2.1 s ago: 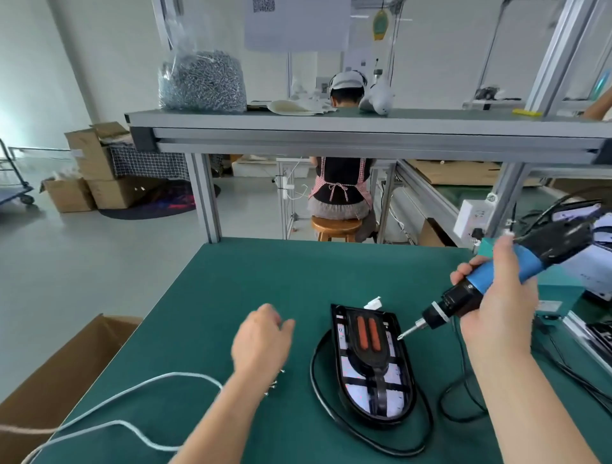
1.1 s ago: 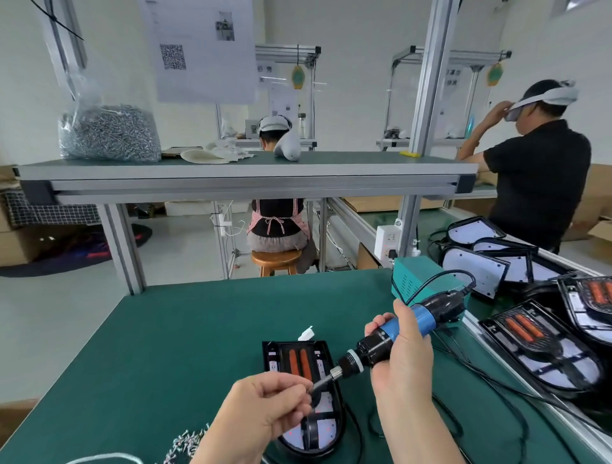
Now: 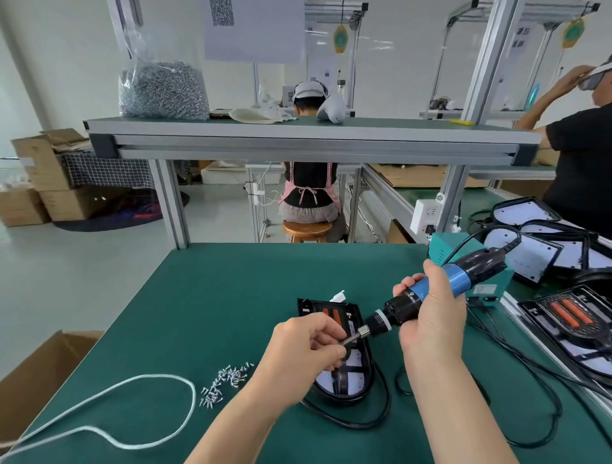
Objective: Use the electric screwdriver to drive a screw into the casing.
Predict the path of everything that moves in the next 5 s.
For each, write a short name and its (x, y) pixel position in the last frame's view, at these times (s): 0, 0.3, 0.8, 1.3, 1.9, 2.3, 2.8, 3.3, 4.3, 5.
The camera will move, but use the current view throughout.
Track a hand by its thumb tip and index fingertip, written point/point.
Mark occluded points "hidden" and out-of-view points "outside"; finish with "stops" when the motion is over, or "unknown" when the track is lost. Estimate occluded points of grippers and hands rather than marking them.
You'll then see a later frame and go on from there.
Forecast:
blue and black electric screwdriver: (435, 287) (433, 287) (431, 281) (441, 261) (411, 271) (401, 275) (396, 277) (411, 280) (462, 300) (449, 298)
small silver screw: (341, 344) (339, 347) (346, 343) (353, 338) (364, 353) hidden hidden hidden hidden hidden
left hand: (335, 351)/(340, 341) (334, 352)/(340, 342) (342, 345)/(349, 341) (318, 319)/(303, 312) (341, 332)/(305, 330) (341, 332)/(305, 332) (341, 331)/(307, 331) (342, 332)/(308, 332) (242, 359)/(250, 362) (261, 331)/(266, 339)
right hand: (420, 261)/(429, 266) (416, 262)/(427, 266) (414, 259)/(425, 263) (422, 242)/(432, 246) (384, 261)/(400, 261) (375, 266)/(389, 265) (370, 274)/(383, 268) (385, 273)/(395, 265) (437, 280)/(449, 277) (425, 276)/(437, 276)

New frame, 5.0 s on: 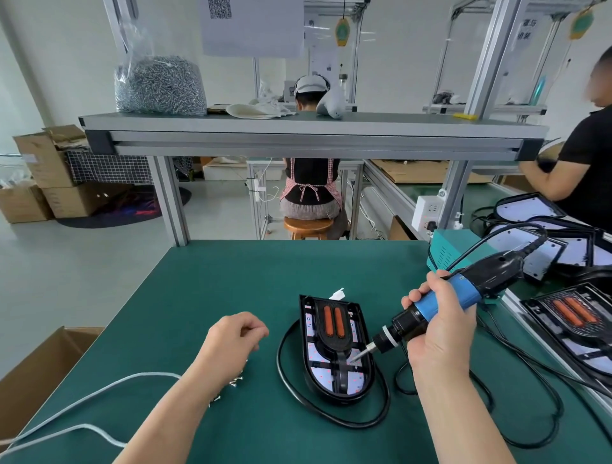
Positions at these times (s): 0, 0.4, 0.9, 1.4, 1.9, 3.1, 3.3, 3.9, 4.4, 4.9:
blue and black electric screwdriver: (449, 297) (442, 279) (442, 273) (436, 277) (437, 288) (430, 292) (428, 292) (418, 293) (416, 292) (418, 284)
small silver screw: hidden hidden (338, 330) (342, 329) (337, 329) (331, 333) (333, 337) (332, 343) (328, 347) (325, 350)
left hand: (259, 329)/(265, 337) (327, 331)/(325, 334) (337, 337)/(335, 339) (337, 326)/(339, 334) (333, 329)/(337, 328) (326, 339)/(334, 328) (327, 343)/(337, 330) (327, 349)/(348, 335) (343, 340)/(336, 315) (314, 314)/(300, 330)
right hand: (425, 274)/(438, 274) (420, 254)/(432, 256) (418, 250)/(430, 252) (417, 253)/(429, 257) (416, 262)/(430, 264) (408, 267)/(421, 269) (407, 270)/(419, 272) (398, 272)/(411, 276) (395, 271)/(407, 276) (399, 265)/(412, 267)

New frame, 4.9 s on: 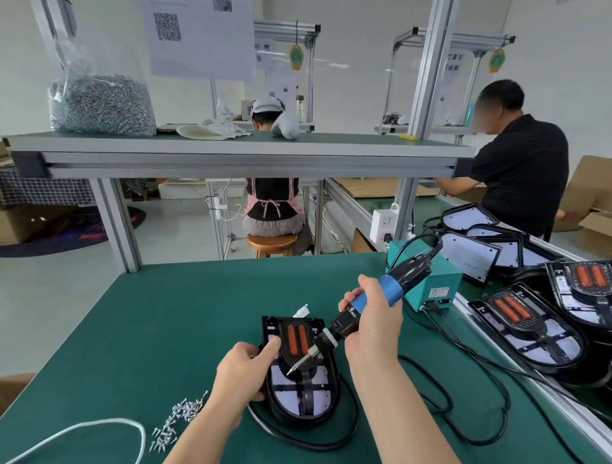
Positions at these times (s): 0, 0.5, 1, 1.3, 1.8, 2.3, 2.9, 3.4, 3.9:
blue and black electric screwdriver: (375, 297) (363, 286) (338, 289) (334, 289) (319, 291) (315, 291) (314, 289) (315, 289) (301, 289)
black casing with orange strips and cable: (301, 368) (302, 372) (299, 374) (299, 373) (299, 374) (297, 377) (293, 380) (293, 380) (288, 380)
left hand: (277, 336)/(264, 354) (288, 351)/(277, 366) (287, 350)/(270, 369) (287, 351)/(270, 369) (286, 352)/(267, 369) (281, 345)/(267, 370) (280, 345)/(261, 369) (282, 343)/(269, 370) (284, 340)/(269, 370)
right hand: (357, 279)/(369, 280) (340, 273)/(352, 270) (311, 280)/(325, 273) (307, 281)/(321, 273) (290, 285)/(302, 272) (287, 286)/(300, 274) (285, 287)/(296, 274) (288, 289)/(299, 277) (276, 292)/(289, 284)

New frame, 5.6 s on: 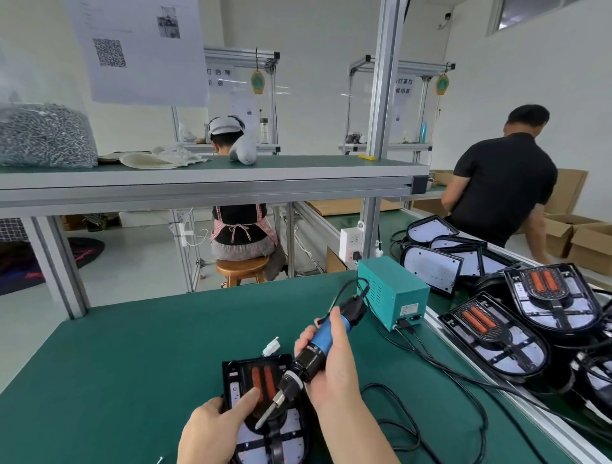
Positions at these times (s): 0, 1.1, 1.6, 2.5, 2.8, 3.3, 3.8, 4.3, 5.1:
blue and black electric screwdriver: (323, 340) hidden hidden (330, 363) (330, 363) (330, 364) (330, 362) (329, 362) (321, 348)

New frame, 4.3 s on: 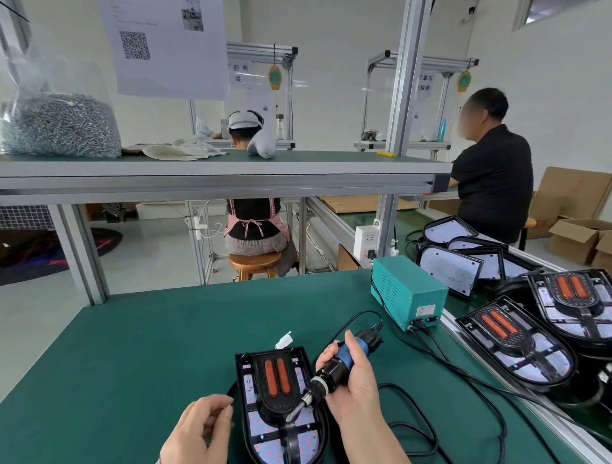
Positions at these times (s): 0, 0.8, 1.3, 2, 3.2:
blue and black electric screwdriver: (343, 360) (335, 345) (335, 351) stops
left hand: (231, 414)/(239, 407) (241, 417)/(249, 414) stops
right hand: (339, 329)/(337, 338) (321, 323)/(335, 328) (320, 329)/(333, 334) stops

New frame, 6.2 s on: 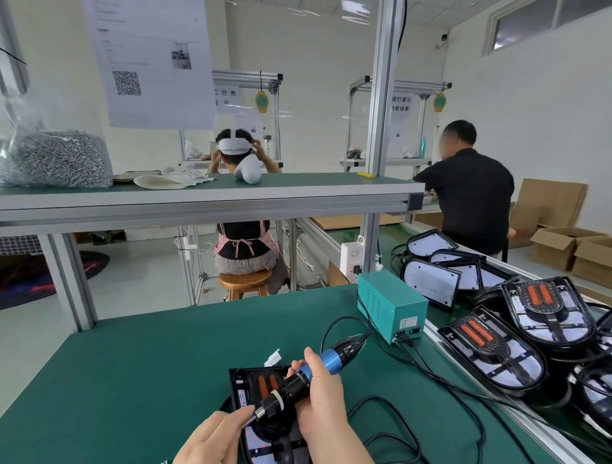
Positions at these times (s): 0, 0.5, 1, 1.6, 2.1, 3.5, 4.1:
blue and black electric screwdriver: (316, 370) (314, 370) (316, 368) (320, 363) (336, 306) (266, 290) (259, 296)
small silver screw: hidden hidden (246, 426) (240, 423) (263, 372) (239, 380) (239, 382)
right hand: (301, 352)/(308, 357) (303, 352)/(308, 357) (301, 351)/(309, 357) (305, 345)/(313, 351) (323, 283)/(331, 291) (243, 287)/(254, 281) (237, 300)/(247, 294)

